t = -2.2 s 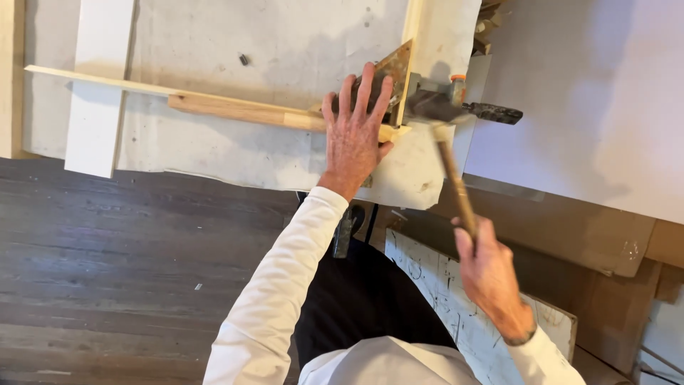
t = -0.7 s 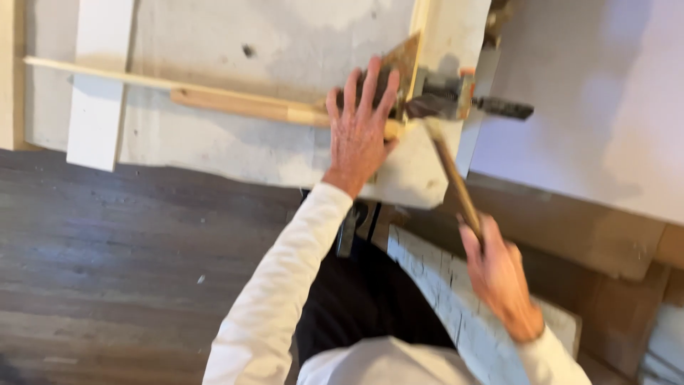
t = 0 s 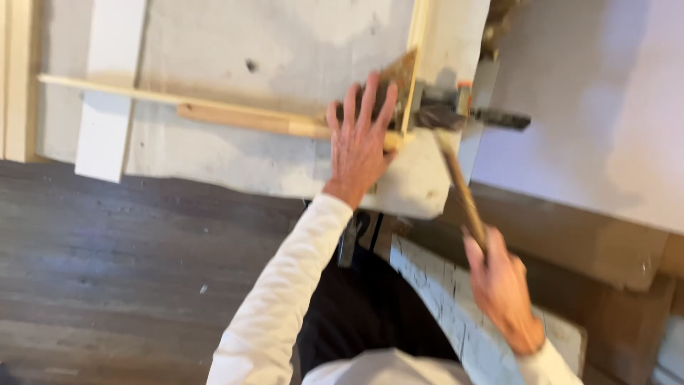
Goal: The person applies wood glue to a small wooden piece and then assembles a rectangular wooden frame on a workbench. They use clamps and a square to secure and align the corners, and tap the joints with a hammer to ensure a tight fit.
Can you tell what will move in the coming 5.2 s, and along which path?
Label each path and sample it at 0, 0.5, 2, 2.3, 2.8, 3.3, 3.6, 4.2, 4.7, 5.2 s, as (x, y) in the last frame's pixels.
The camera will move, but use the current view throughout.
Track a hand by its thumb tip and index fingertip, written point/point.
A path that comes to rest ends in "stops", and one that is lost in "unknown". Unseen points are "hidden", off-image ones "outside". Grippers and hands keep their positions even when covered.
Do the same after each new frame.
wooden-handled hammer: (455, 173) (597, 217) (217, 158) (211, 142) (234, 146) stops
black-handled clamp screw: (502, 119) (502, 119) (502, 119) (502, 119) (502, 119) (491, 117) (487, 126) (494, 122) (506, 125) (510, 119)
black-handled clamp screw: (347, 244) (347, 244) (347, 244) (347, 244) (347, 244) (360, 203) (350, 215) (350, 231) (350, 239) (348, 242)
left hand: (398, 146)/(395, 76) (398, 140)/(397, 77) (258, 278)/(263, 280) (273, 248)/(261, 273) (323, 229)/(324, 241) (377, 214)/(352, 234) (369, 228)/(350, 238) (360, 225)/(359, 229) (341, 242)/(349, 247) (344, 239)/(359, 248)
right hand: (474, 238)/(473, 228) (504, 257)/(496, 246) (267, 189)/(268, 161) (274, 173)/(263, 150) (520, 126)/(530, 106) (482, 132)/(502, 134) (479, 137)/(498, 140) (480, 125)/(495, 115) (518, 117)/(509, 126) (513, 132)/(518, 107)

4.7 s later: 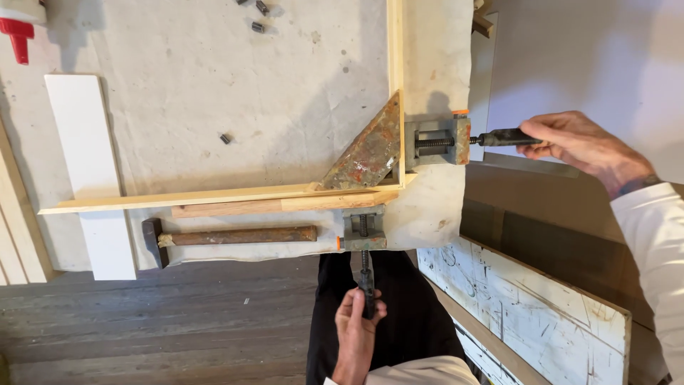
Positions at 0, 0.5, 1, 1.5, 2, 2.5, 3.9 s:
rusty triangular metal square: (371, 152) (371, 152) (371, 152) (371, 152) (371, 152) (385, 139) (334, 103)
left hand: (360, 291)/(369, 292) (362, 286)/(379, 290) (361, 299)/(373, 292) (364, 271)/(332, 259) (391, 198)/(331, 162) (394, 178)/(366, 121) (352, 143)/(315, 89)
right hand: (521, 128)/(512, 135) (518, 153)/(519, 124) (526, 139)/(517, 130) (540, 135)/(555, 105) (530, 136)/(538, 119) (487, 145)/(493, 124) (523, 139)/(530, 115)

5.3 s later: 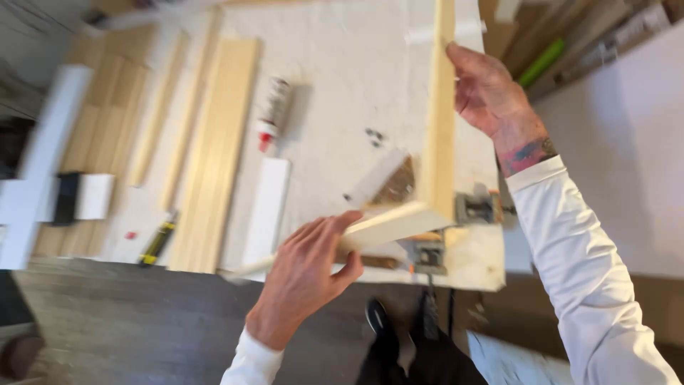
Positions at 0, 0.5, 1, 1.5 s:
L-shaped pale wooden frame piece: (425, 212) (152, 303) outside outside
left hand: (355, 249)/(359, 216) outside outside outside
right hand: (448, 49)/(434, 49) (238, 82)/(247, 89) (262, 186)/(266, 173) (268, 218)/(269, 188)

